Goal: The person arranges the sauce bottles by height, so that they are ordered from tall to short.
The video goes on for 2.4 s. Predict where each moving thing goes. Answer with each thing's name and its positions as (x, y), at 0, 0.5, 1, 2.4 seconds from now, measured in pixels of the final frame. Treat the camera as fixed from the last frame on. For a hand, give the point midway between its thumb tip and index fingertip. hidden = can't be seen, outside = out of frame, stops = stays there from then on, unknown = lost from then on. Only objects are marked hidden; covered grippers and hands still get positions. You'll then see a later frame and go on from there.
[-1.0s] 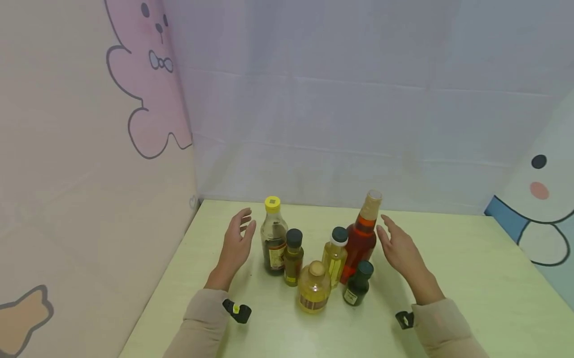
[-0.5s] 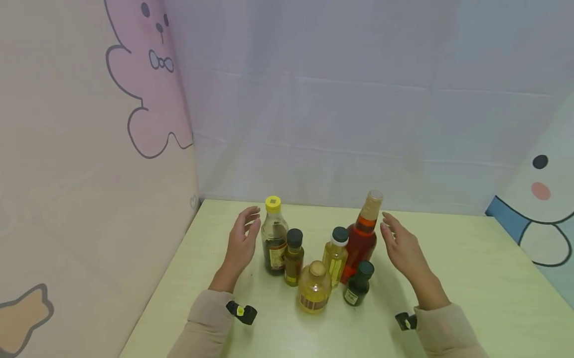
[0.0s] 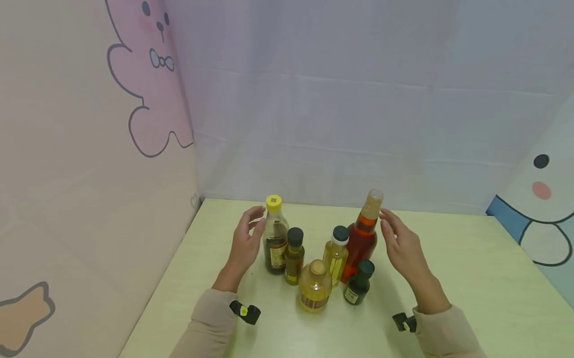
left hand: (262, 213) (268, 215) (273, 216) (274, 217)
right hand: (381, 215) (378, 215) (373, 215) (367, 216)

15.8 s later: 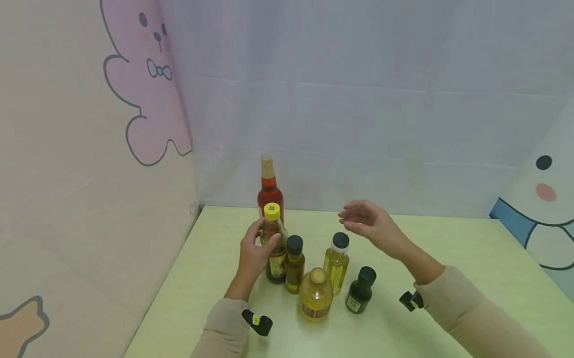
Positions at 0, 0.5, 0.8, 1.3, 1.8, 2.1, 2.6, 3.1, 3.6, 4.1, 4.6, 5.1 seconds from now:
yellow-capped dark sauce bottle: (276, 246) (276, 245) (276, 245) (276, 246) (276, 246) (276, 246) (276, 245) (276, 246) (276, 242) (282, 230) (290, 222) (294, 219)
left hand: (272, 227) (273, 227) (272, 227) (273, 226) (273, 226) (273, 226) (274, 223) (273, 221) (271, 216) (280, 207) (288, 198) (292, 194)
right hand: (342, 217) (343, 226) (344, 232) (340, 239) (338, 241) stops

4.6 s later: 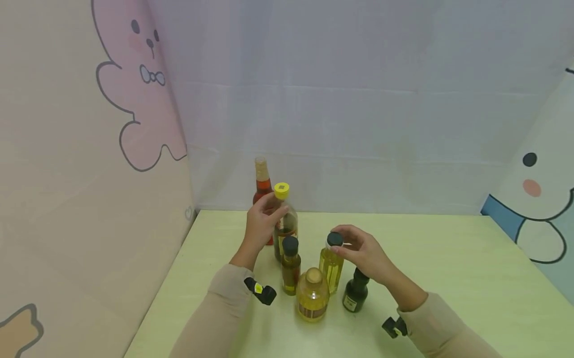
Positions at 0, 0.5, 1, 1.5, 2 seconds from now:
yellow-capped dark sauce bottle: (285, 224) (289, 220) (291, 218) (293, 213) (293, 211)
left hand: (282, 200) (287, 196) (289, 192) (292, 187) (293, 184)

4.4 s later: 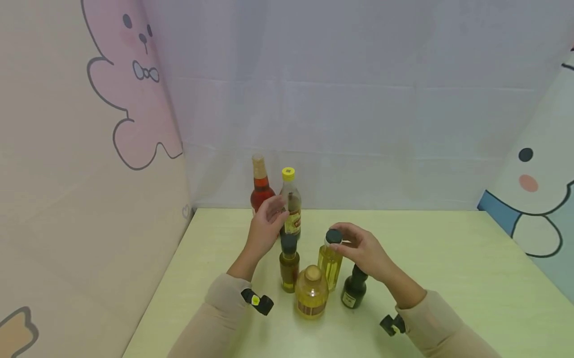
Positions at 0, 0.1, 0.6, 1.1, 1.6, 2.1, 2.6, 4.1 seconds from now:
left hand: (283, 204) (284, 208) (287, 222) (287, 230) (288, 236) (290, 240) stops

